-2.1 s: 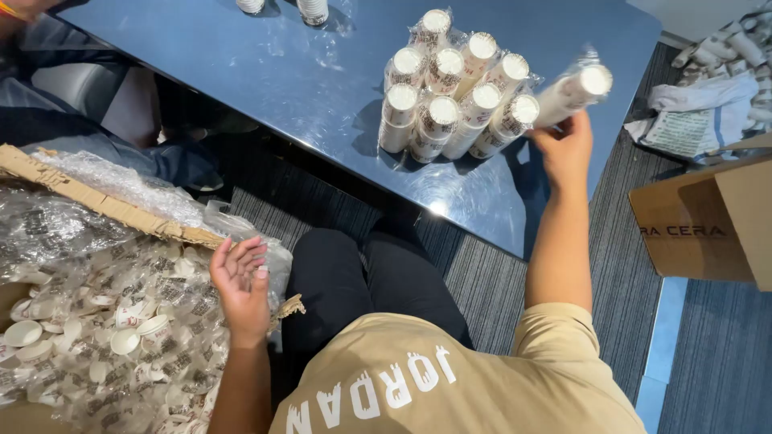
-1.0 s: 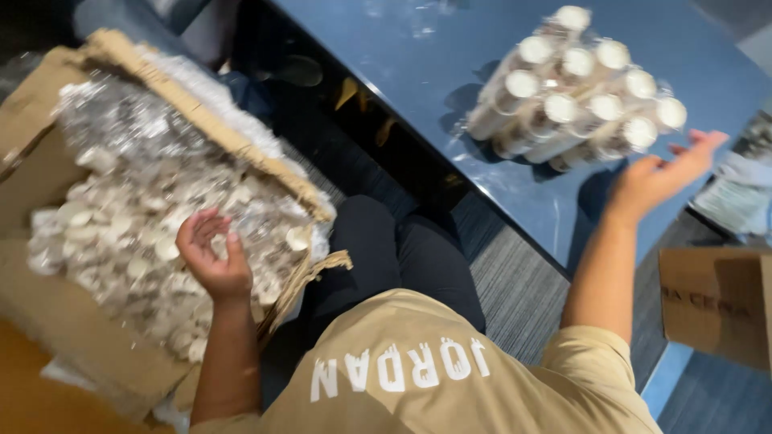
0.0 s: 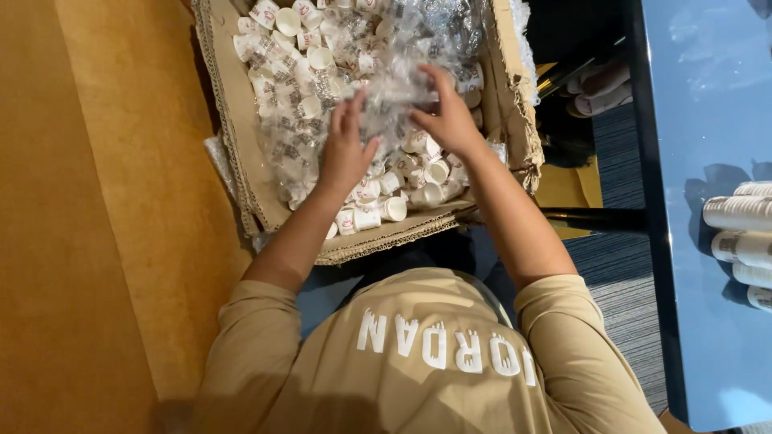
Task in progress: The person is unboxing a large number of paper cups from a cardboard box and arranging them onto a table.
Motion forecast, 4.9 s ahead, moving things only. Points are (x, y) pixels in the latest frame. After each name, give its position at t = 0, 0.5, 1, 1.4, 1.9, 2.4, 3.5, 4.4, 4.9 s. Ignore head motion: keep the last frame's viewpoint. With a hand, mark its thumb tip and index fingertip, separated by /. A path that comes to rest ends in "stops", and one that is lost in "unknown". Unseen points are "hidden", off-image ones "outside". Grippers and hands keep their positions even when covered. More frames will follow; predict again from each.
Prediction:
short stack of paper cups: hidden hidden (425, 145) (453, 131) (460, 128) (430, 149) (465, 140) (453, 152) (446, 146)
crumpled clear plastic wrappers: (386, 102) (356, 120) (338, 103) stops
left hand: (377, 140)/(357, 88) (415, 198)/(424, 171) (424, 162)/(422, 156) (414, 126)/(412, 109) (410, 127)/(404, 93) (431, 167)/(422, 120) (429, 115)/(424, 97) (421, 114)/(419, 82) (441, 161)/(438, 149)
right hand: (411, 114)/(421, 68) (438, 146)/(436, 107) (430, 158)/(439, 123) (442, 147)/(459, 124) (450, 145)/(471, 127) (443, 158)/(441, 144) (444, 156)/(464, 142) (446, 160)/(462, 133) (436, 172)/(471, 120)

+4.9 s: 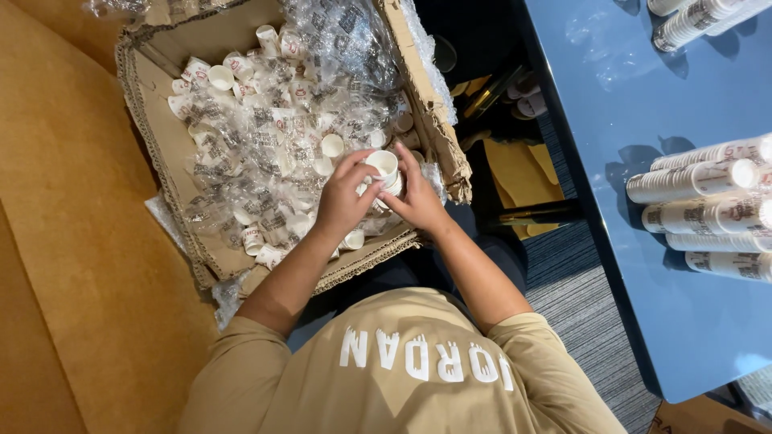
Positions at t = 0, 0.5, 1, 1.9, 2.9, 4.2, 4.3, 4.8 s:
short stack of paper cups: (384, 170) (377, 184) (369, 189) (372, 190) (375, 186) stops
crumpled clear plastic wrappers: (277, 147) (277, 147) (299, 148) (291, 127) stops
left hand: (381, 184)/(375, 174) (235, 172)/(189, 148) (327, 165)/(296, 139) (294, 119)/(285, 105) (362, 196)/(355, 190) (325, 239)/(321, 202) (322, 239)/(313, 208) (330, 241)/(336, 226)
right hand: (380, 195)/(402, 143) (370, 200)/(373, 172) (363, 204)/(365, 174) (366, 205)/(367, 173) (369, 205)/(373, 169) (365, 199)/(369, 164) stops

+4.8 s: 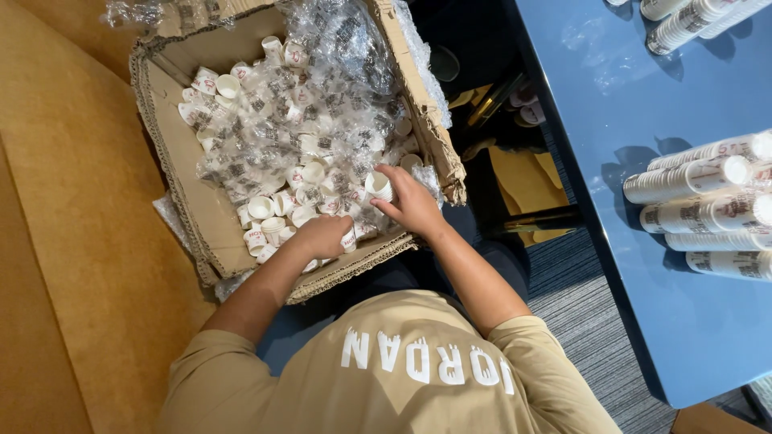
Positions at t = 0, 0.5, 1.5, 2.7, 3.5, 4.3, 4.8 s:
short stack of paper cups: (379, 186) (377, 190) (372, 189) (378, 205) (370, 190) (366, 188) (358, 204)
small white paper cup: (346, 235) (325, 197) hidden hidden hidden hidden hidden
small white paper cup: hidden hidden hidden hidden (292, 245) (350, 181) hidden
left hand: (337, 245)/(344, 230) (331, 215)/(329, 195) (277, 239)/(272, 221) (372, 197)/(367, 194) (284, 244)/(287, 242) (330, 159)/(348, 158) (355, 190)/(364, 178)
right hand: (372, 203)/(377, 168) (371, 208)/(378, 167) (370, 208)/(374, 167) (371, 217)/(370, 175) (368, 212)/(371, 167) (367, 212)/(367, 167) (368, 227)/(360, 178)

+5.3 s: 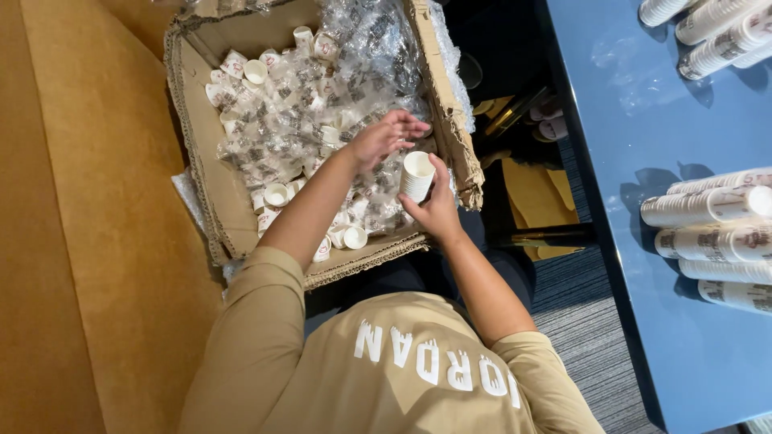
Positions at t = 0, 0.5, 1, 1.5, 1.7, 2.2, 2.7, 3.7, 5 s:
short stack of paper cups: (416, 177) (421, 173) (430, 170) (417, 168) (413, 169) (406, 177) (389, 182) (389, 187) (363, 218)
crumpled clear plastic wrappers: (320, 115) (320, 115) (320, 115) (320, 115) (320, 115) (320, 115) (320, 115) (333, 121) (346, 127)
small white paper cup: hidden (419, 119) (399, 195) hidden hidden hidden hidden hidden hidden
small white paper cup: hidden hidden hidden hidden hidden (325, 225) (382, 159) hidden hidden
left hand: (403, 128)/(416, 121) (421, 130)/(420, 93) (401, 210)/(399, 171) (387, 213)/(373, 165) (324, 247)/(310, 241) (314, 237)/(324, 228) (375, 157)/(374, 139) (305, 130)/(287, 115) (287, 127)/(253, 101)
right hand: (400, 198)/(432, 155) (403, 197)/(435, 154) (416, 187)/(457, 148) (396, 193)/(433, 147) (396, 194)/(431, 149) (391, 200)/(420, 153) (386, 214)/(390, 160) (383, 215)/(397, 162) (364, 230)/(352, 187)

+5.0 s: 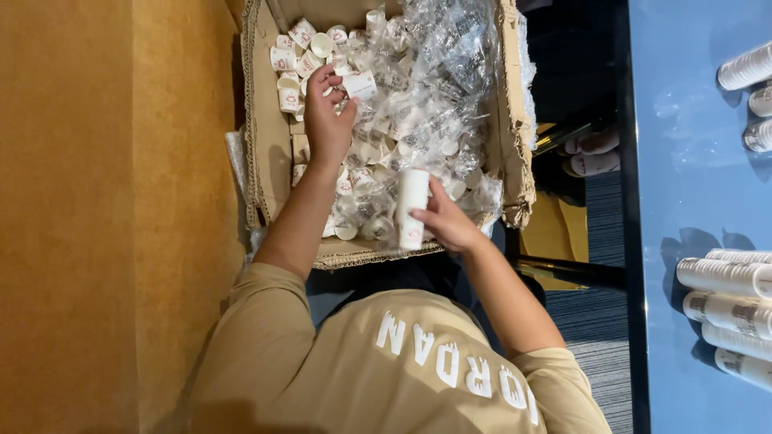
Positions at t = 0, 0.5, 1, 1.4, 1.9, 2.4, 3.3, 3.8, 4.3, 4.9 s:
short stack of paper cups: (413, 209) (427, 178) (429, 180) (411, 193) (420, 199) (426, 186) (423, 186) (417, 193) stops
small white paper cup: (358, 86) (376, 102) (387, 110) (404, 182) hidden hidden hidden hidden hidden hidden
small white paper cup: hidden hidden hidden hidden (331, 90) (310, 84) (381, 90) (404, 156) (410, 172) hidden
left hand: (357, 101)/(332, 68) (365, 108)/(361, 87) (380, 123)/(375, 123) (409, 169)/(410, 165) (429, 189)/(426, 184) (323, 85)/(303, 66) (363, 87)/(375, 72) (404, 151)/(412, 142) (408, 166)/(417, 158) (309, 87)/(304, 75)
right hand: (414, 221)/(406, 175) (412, 200)/(449, 152) (413, 201)/(448, 155) (408, 215)/(437, 161) (405, 217)/(436, 169) (411, 209)/(440, 164) (410, 210)/(436, 166) (412, 219)/(426, 177) stops

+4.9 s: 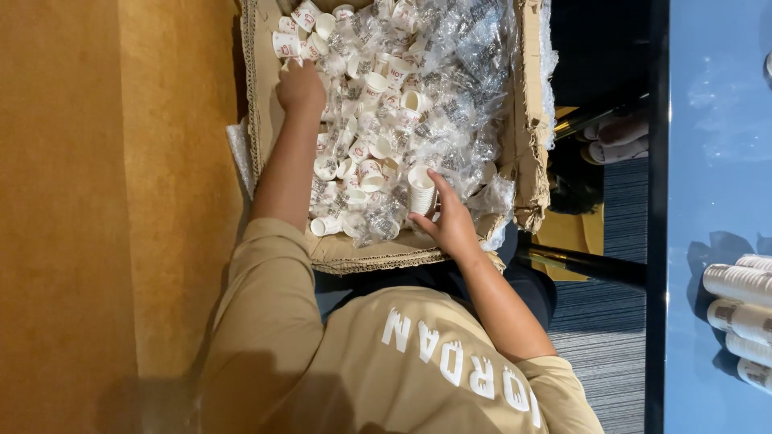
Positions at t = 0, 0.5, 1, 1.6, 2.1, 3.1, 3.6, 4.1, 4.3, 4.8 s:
short stack of paper cups: (421, 192) (417, 190) (417, 192) (430, 186) (428, 184) (430, 181) (443, 175) (427, 188) (427, 184) (430, 182)
small white paper cup: hidden (335, 65) (414, 178) hidden hidden hidden hidden hidden hidden hidden
small white paper cup: (374, 87) (374, 87) (374, 87) (395, 76) (400, 94) hidden hidden hidden hidden hidden
left hand: (311, 76)/(305, 63) (334, 74)/(325, 59) (415, 165)/(410, 160) (399, 69)/(397, 66) (402, 107)/(393, 93) (420, 93)/(411, 77) (411, 97)/(395, 82) (449, 169)/(450, 154) (424, 113)/(425, 104) (400, 97)/(399, 92)
right hand: (411, 218)/(432, 171) (407, 218)/(431, 167) (410, 218)/(429, 172) (414, 212)/(447, 165) (413, 213)/(445, 160) (415, 212)/(452, 159) (423, 204)/(477, 151) (415, 215)/(448, 165) (413, 218)/(447, 161) (414, 215)/(455, 157)

